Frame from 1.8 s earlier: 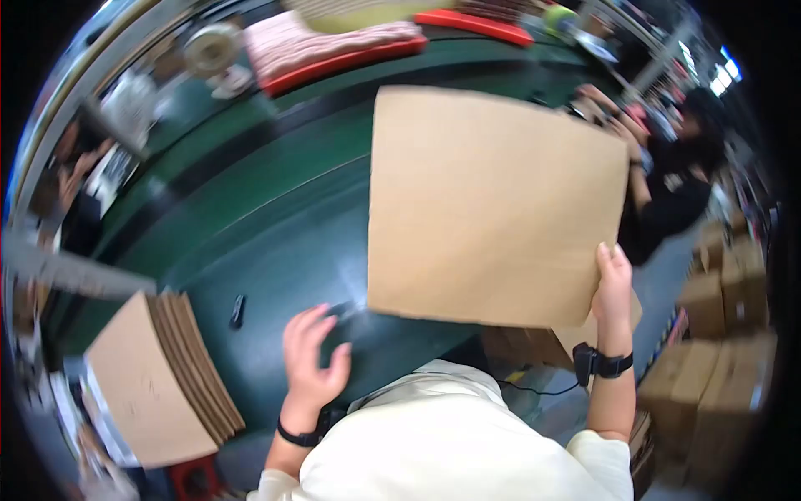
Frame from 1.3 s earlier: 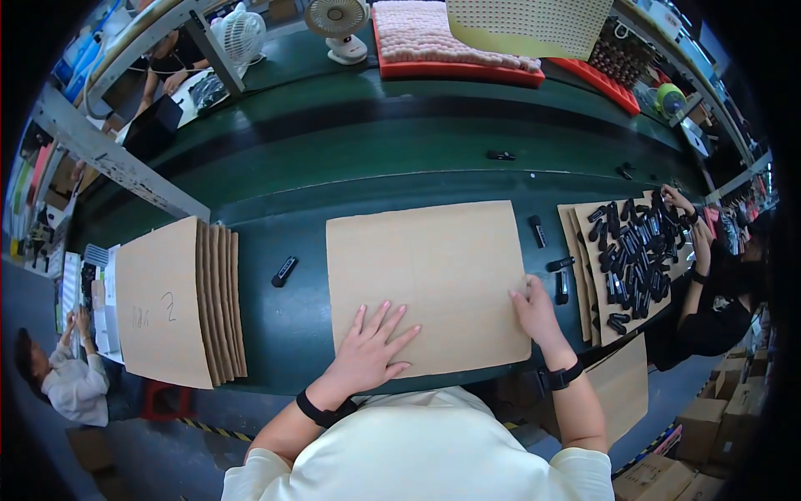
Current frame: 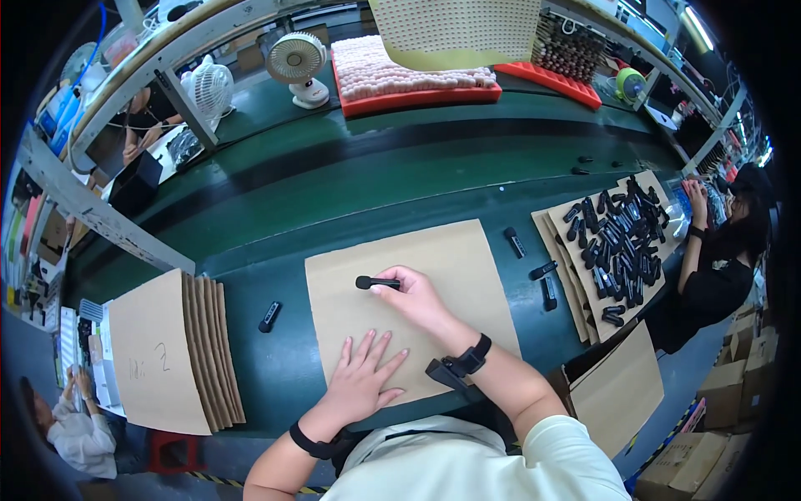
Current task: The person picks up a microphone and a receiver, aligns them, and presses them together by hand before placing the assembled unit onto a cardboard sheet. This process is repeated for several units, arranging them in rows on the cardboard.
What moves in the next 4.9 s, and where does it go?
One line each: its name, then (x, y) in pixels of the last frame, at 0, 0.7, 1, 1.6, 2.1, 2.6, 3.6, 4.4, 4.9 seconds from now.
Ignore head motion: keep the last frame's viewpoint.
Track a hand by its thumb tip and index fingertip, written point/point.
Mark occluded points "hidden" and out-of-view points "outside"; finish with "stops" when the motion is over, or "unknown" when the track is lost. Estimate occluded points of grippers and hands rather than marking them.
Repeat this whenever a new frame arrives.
small black microphone: (378, 283) (382, 306) (380, 322) (377, 324) (383, 326) (378, 326) (345, 288) (321, 273) (316, 273)
left hand: (401, 392)/(405, 353) (370, 330)/(362, 301) (374, 337)/(367, 315) (374, 337)/(368, 318) (379, 339)/(374, 324) (374, 338)/(370, 322) (369, 351)/(358, 331) (374, 351)/(359, 334) (373, 347)/(366, 339)
right hand: (372, 292)/(373, 282) (387, 316)/(382, 302) (387, 330)/(380, 316) (386, 332)/(382, 314) (384, 330)/(385, 316) (394, 310)/(387, 312) (358, 289)/(349, 278) (336, 287)/(327, 277) (292, 310)/(279, 302)

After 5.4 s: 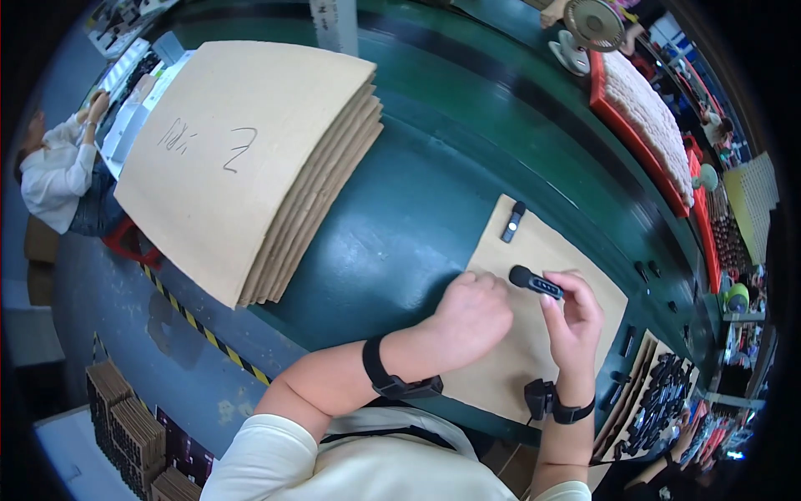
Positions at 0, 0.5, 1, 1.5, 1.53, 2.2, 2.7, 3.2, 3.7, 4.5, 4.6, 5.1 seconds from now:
small black microphone: (536, 282) (540, 324) (536, 326) (540, 322) (544, 319) (525, 250) (527, 231) stops
small black microphone: (642, 272) (642, 272) (642, 272) (642, 272) (642, 272) (642, 272) (642, 272) (597, 220) (595, 222) (565, 317) (563, 321) (560, 326)
left hand: (491, 322)/(492, 312) (518, 333)/(534, 309) (513, 333)/(530, 320) (513, 325)/(521, 304) (513, 321)/(518, 299) (485, 298)/(493, 289) (483, 301)/(494, 288) (485, 301)/(496, 287) (486, 298)/(495, 285) (518, 317)/(534, 293) (517, 321)/(532, 299) (515, 328)/(531, 309)
right hand: (534, 297)/(541, 277) (535, 336)/(550, 319) (526, 340)/(544, 320) (536, 332)/(551, 316) (537, 330)/(552, 312) (517, 276)/(523, 259) (525, 253)/(530, 236) (596, 225)/(600, 218) (579, 224)/(587, 219) (534, 318)/(538, 297) (529, 322)/(540, 300) (524, 334)/(545, 315)

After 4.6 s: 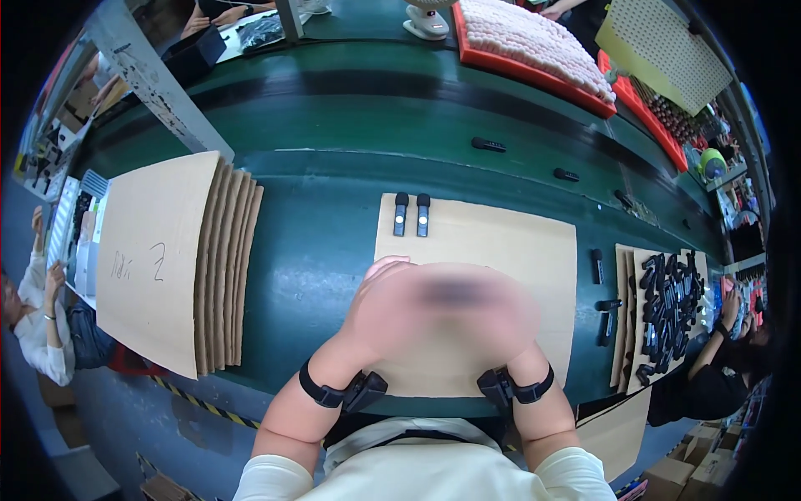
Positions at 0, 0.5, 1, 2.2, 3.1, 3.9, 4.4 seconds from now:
small black microphone: (453, 292) (456, 298) (454, 297) (443, 225) (445, 217) stops
small black microphone: (566, 175) (566, 175) (566, 175) (566, 175) (479, 150) (556, 246) (584, 230)
small black microphone: (488, 145) (488, 145) (488, 145) (488, 145) (488, 145) (488, 145) (351, 122)
left hand: (435, 305)/(437, 279) (438, 311)/(443, 288) (438, 310)/(440, 290) (428, 307)/(425, 287) (428, 309)/(425, 288) (394, 247)/(395, 245) (327, 135)/(325, 123)
right hand: (455, 300)/(456, 274) (452, 314)/(460, 288) (456, 309)/(462, 291) (452, 252)/(448, 237) (484, 160)/(489, 147) (497, 244)/(493, 235) (497, 250)/(494, 238)

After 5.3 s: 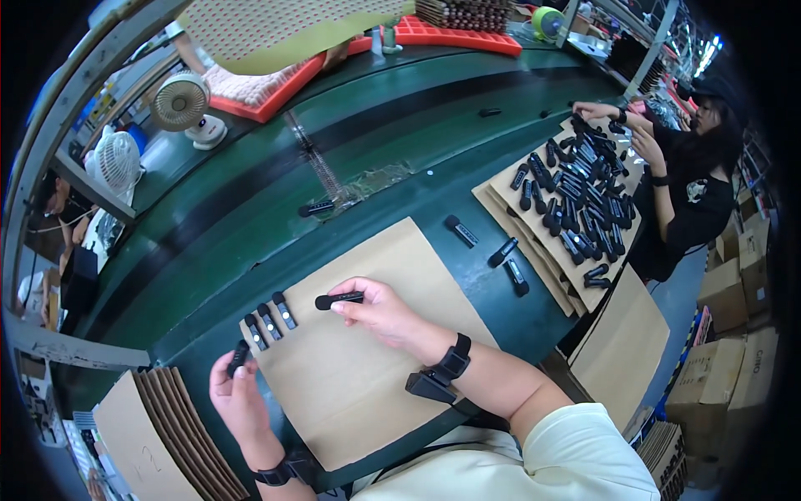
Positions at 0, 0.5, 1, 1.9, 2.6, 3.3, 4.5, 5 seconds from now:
small black microphone: (339, 299) (346, 332) (342, 353) (337, 357) (332, 377) (308, 301) stops
small black microphone: (238, 358) (282, 383) (279, 389) (291, 386) (315, 385) (318, 367) (318, 366) (327, 302)
left hand: (239, 367)/(229, 352) (307, 381)/(294, 368) (313, 388)/(297, 374) (318, 386)/(309, 373) (333, 387)/(326, 373) (337, 367)/(329, 355) (340, 365)/(328, 350) (338, 366)/(329, 348)
right hand: (335, 309)/(330, 297) (354, 344)/(345, 325) (357, 362)/(344, 345) (356, 360)/(338, 335) (352, 375)/(333, 367) (333, 308)/(318, 299) (337, 362)/(319, 351) (355, 307)/(341, 300)

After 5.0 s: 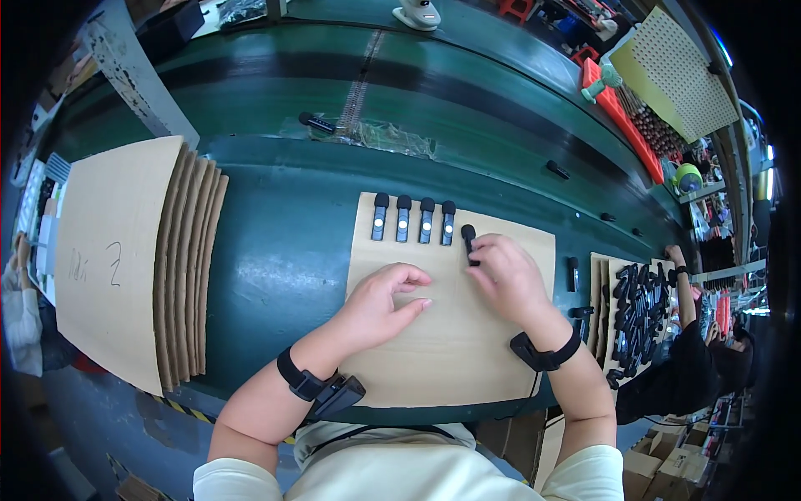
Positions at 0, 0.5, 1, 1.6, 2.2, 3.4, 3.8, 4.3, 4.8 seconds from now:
small black microphone: (471, 244) (470, 226) stops
small black microphone: (557, 169) (557, 169) (557, 169) (552, 189) (576, 270) (546, 253) (537, 259) (547, 254) (566, 260)
small black microphone: (317, 121) (317, 121) (317, 121) (317, 121) (317, 121) hidden (322, 88) (430, 170) (419, 160)
left hand: (424, 303)/(426, 281) (424, 304)/(428, 285) (420, 305)/(424, 285) (409, 303)/(413, 285) (391, 294)/(400, 280) (242, 107)/(225, 107) (292, 95)/(291, 82) (360, 139)/(362, 130) (411, 159)/(422, 151)
right hand: (479, 265)/(479, 252) (475, 254)/(473, 240) (517, 181)/(521, 166) (508, 175)/(501, 170) (502, 250)/(494, 238) (515, 257)/(507, 253) (516, 255)/(509, 250) (513, 259)/(506, 251) (506, 254)/(498, 246)

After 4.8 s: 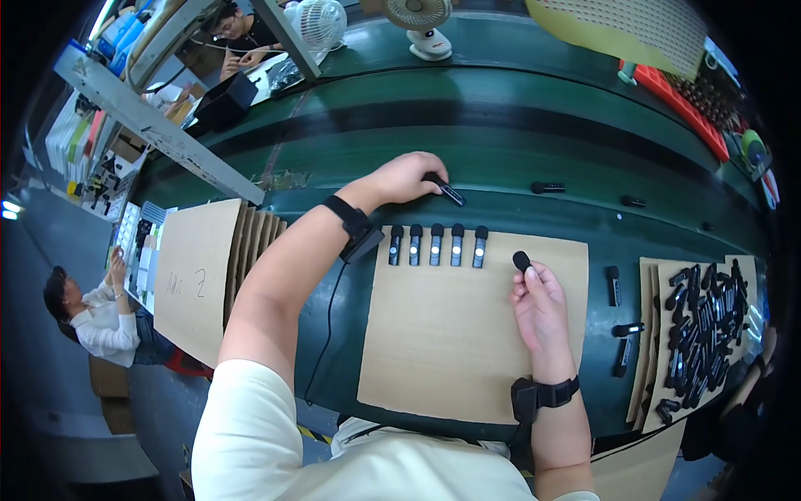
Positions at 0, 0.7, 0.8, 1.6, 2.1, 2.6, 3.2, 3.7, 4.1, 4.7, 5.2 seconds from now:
small black microphone: (526, 268) (502, 304) (501, 305) (489, 320) (485, 324) (485, 323) (471, 324) (466, 328) (506, 269) (505, 253) (498, 251)
small black microphone: (444, 189) (429, 290) (429, 294) (432, 322) (429, 324) (430, 323) (445, 330) (455, 332) (453, 315) stops
left hand: (439, 189)/(448, 180) (412, 295)/(422, 282) (412, 299)/(422, 284) (428, 333)/(427, 308) (427, 335)/(427, 313) (432, 334)/(431, 311) (440, 336)/(444, 318) (447, 337)/(455, 320) (452, 326)/(457, 309) stops
right hand: (530, 270)/(524, 263) (494, 314)/(500, 296) (495, 316)/(500, 297) (482, 339)/(492, 318) (480, 341)/(489, 321) (484, 338)/(488, 320) (479, 342)/(478, 319) (471, 338)/(471, 321) (520, 283)/(518, 266) (517, 282)/(514, 270) (466, 328)/(459, 306)

